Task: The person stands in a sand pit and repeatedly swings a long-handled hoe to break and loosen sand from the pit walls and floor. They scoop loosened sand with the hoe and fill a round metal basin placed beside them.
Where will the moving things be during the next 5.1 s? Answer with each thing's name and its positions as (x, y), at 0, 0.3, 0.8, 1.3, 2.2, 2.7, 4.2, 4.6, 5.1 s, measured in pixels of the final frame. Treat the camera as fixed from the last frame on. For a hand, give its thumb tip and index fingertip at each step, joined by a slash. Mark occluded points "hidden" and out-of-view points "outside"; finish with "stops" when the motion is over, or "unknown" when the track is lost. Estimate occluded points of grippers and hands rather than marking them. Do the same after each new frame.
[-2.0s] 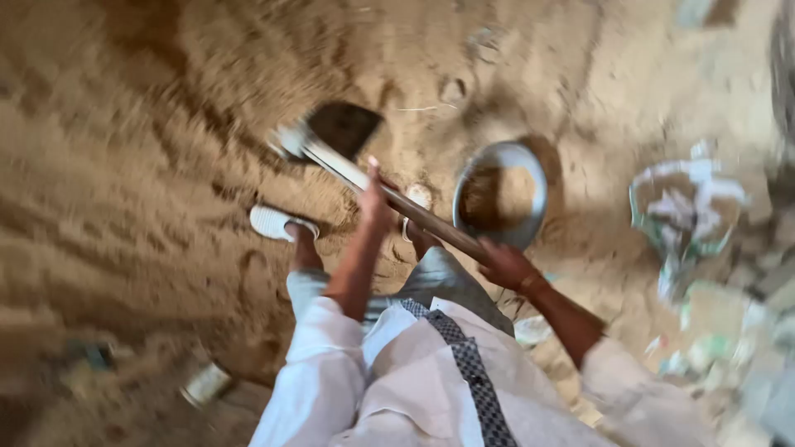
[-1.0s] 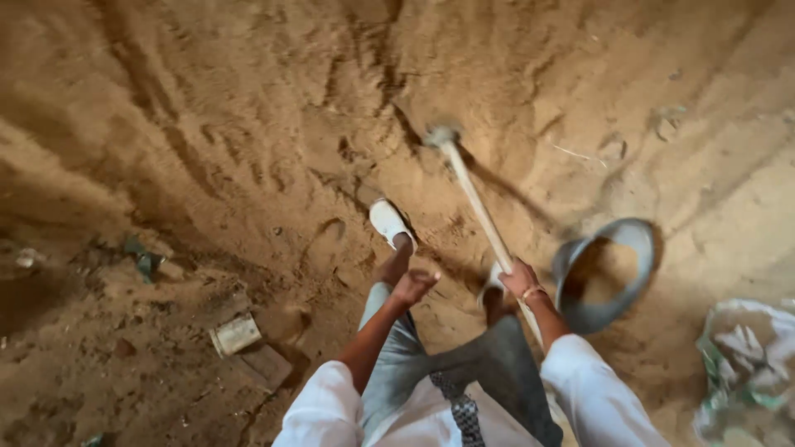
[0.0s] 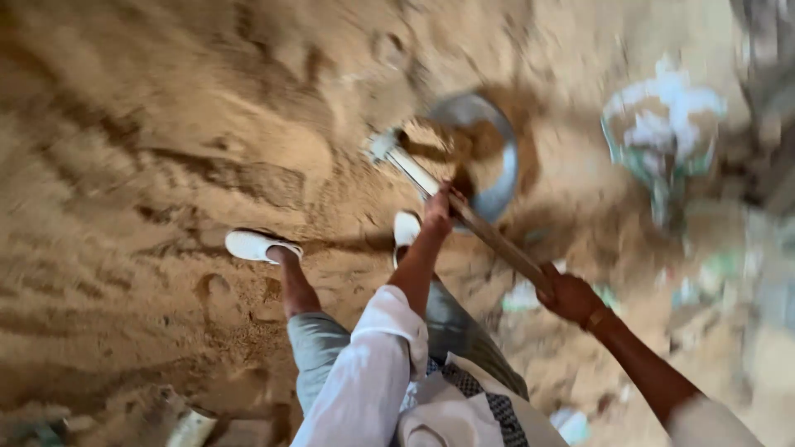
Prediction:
long-handled hoe with wooden handle: (457, 206) (456, 214) (480, 223) (448, 225) (403, 255) (233, 222) (325, 286) (272, 350) (264, 298)
left hand: (449, 181)/(450, 189) (442, 188)/(448, 198) (466, 182)/(465, 195) (425, 187)/(426, 196) (394, 224)/(398, 232) (254, 201)/(264, 210) (328, 249)/(336, 251) (279, 314)/(289, 315) (313, 245)/(320, 245)
right hand: (537, 296)/(539, 272) (538, 286)/(541, 264) (536, 286)/(537, 275) (519, 279)/(517, 262) (511, 325)/(510, 301) (321, 284)/(325, 262) (421, 301)/(399, 282) (320, 337)/(307, 322) (299, 295)/(294, 278)

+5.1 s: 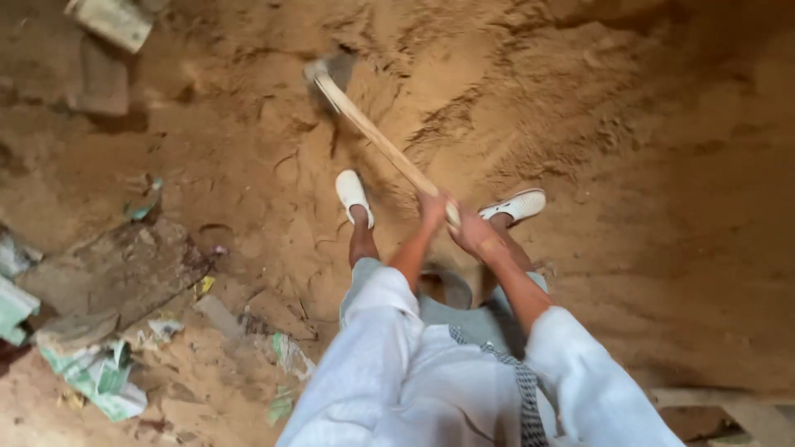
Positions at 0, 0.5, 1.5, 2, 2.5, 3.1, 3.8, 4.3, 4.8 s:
long-handled hoe with wooden handle: (379, 140) (468, 185) (723, 243) (486, 228) (306, 168) (393, 193) (430, 217) (620, 200) (428, 230)
left hand: (446, 193)/(436, 193) (498, 223)/(498, 230) (668, 167)/(660, 191) (470, 188)/(469, 196) (355, 178)/(359, 189) (440, 234)/(434, 239) (414, 171)/(416, 181) (580, 159)/(580, 163) (419, 194)/(418, 205)
right hand: (449, 224)/(456, 208) (490, 254)/(495, 247) outside (579, 362)/(585, 340) (370, 228)/(380, 216) (430, 267)/(442, 257) (521, 330)/(530, 308) (774, 318)/(779, 304) (505, 351)/(507, 331)

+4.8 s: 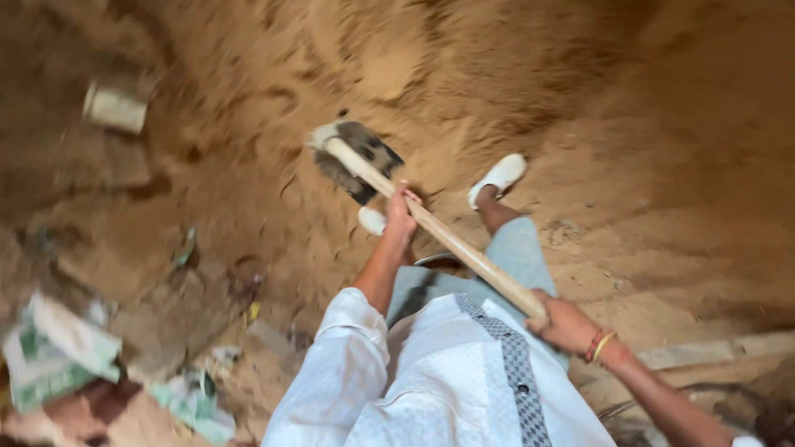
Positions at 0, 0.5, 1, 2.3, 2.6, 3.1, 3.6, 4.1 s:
long-handled hoe with wooden handle: (416, 211) (276, 207) (257, 183) (521, 131) (543, 123) (336, 217) (271, 158) (335, 144)
left hand: (403, 179)/(404, 191) (303, 194)/(306, 200) (326, 198)/(336, 207) (465, 91)/(481, 108) (461, 82)/(466, 97) (328, 190)/(330, 199) (305, 157)/(308, 165) (379, 177)/(377, 187)
right hand: (525, 321)/(523, 299) (343, 260)/(347, 245) (323, 236)/(329, 218) (763, 197)/(770, 176) (637, 163)/(646, 142) (393, 267)/(405, 248) (319, 197)/(327, 187) (377, 208)/(383, 197)

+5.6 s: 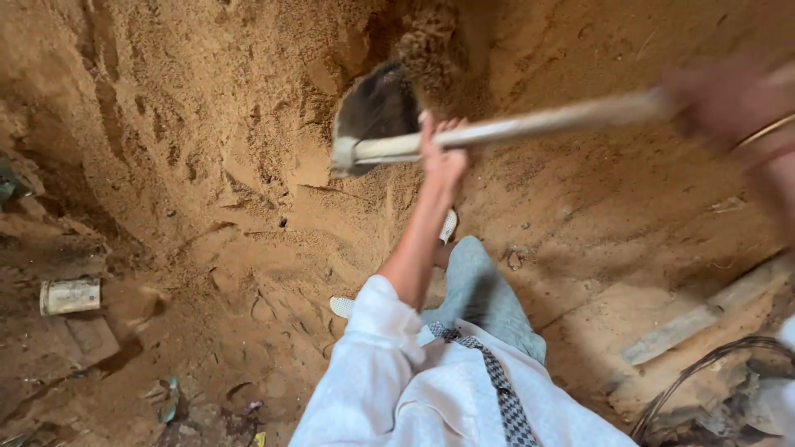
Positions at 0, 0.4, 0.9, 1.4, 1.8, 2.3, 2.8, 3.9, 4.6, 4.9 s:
long-handled hoe with wooden handle: (497, 130) (366, 287) (259, 316) (334, 284) (348, 285) (380, 263) (435, 222) (256, 333) (244, 289) (248, 243)
left hand: (424, 117)/(441, 122) (334, 258)/(341, 269) (291, 299)/(296, 304) (383, 285)/(381, 296) (372, 279)/(377, 279) (353, 230)/(358, 237) (361, 198)/(366, 211) (222, 380)/(228, 380) (255, 304)/(242, 290) (265, 266)/(266, 256)
right hand: (660, 152)/(663, 148) (476, 331)/(467, 311) (317, 330)/(319, 318) (389, 318)/(397, 310) (376, 315)/(384, 309) (484, 316)/(488, 306) (552, 238)/(543, 229) (212, 390)/(223, 364) (232, 289)/(240, 290) (212, 210)/(228, 219)

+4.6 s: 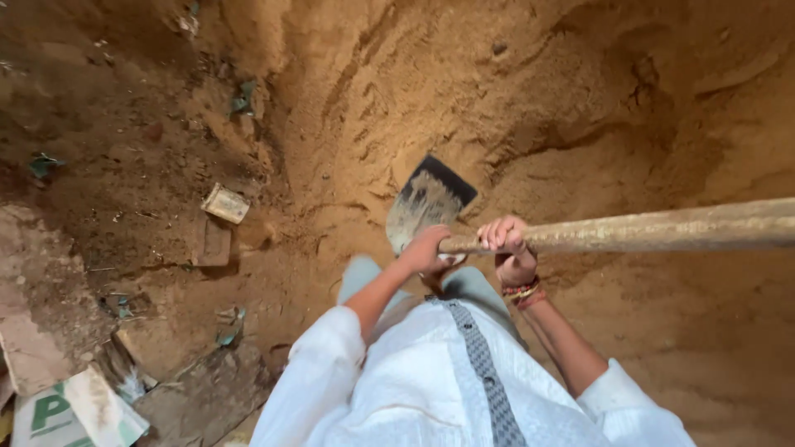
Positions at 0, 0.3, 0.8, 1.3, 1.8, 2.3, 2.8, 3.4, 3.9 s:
long-handled hoe with wooden handle: (478, 243) (496, 204) (436, 215) (472, 152) (567, 85) (435, 246) (462, 177) (694, 37) (480, 204)
left hand: (450, 261)/(448, 241) (462, 231)/(463, 222) (422, 250)/(411, 245) (452, 180)/(446, 170) (545, 114)/(541, 102) (423, 273)/(415, 268) (449, 201)/(442, 190) (675, 66)/(683, 32) (453, 233)/(448, 223)
right hand: (521, 240)/(503, 244) (556, 158)/(550, 174) (455, 168)/(454, 180) (499, 105)/(500, 118) (690, 3)/(672, 22) (435, 210)/(437, 217) (464, 148)/(467, 156) (726, 50)/(697, 72) (507, 173)/(507, 181)

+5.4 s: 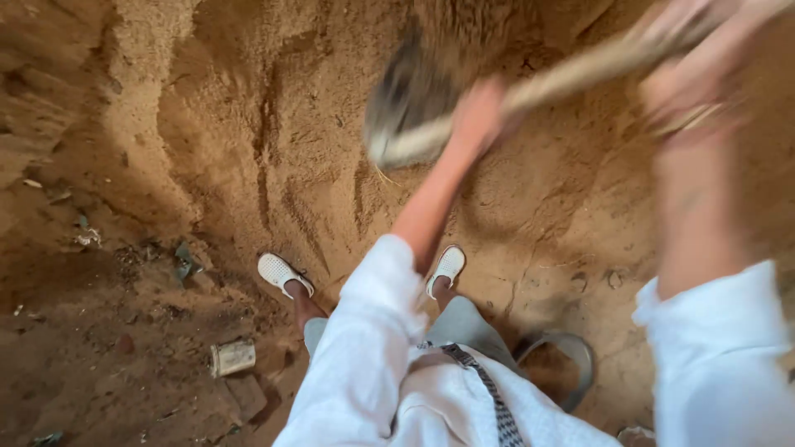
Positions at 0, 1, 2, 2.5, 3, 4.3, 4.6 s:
long-handled hoe with wooden handle: (528, 94) (413, 270) (256, 201) (350, 265) (347, 260) (374, 258) (293, 225)
left hand: (518, 116)/(502, 92) (437, 281)/(435, 276) (312, 226)/(306, 236) (380, 290)/(368, 295) (355, 235)/(357, 241) (360, 228)/(362, 238) (270, 188)/(274, 200)

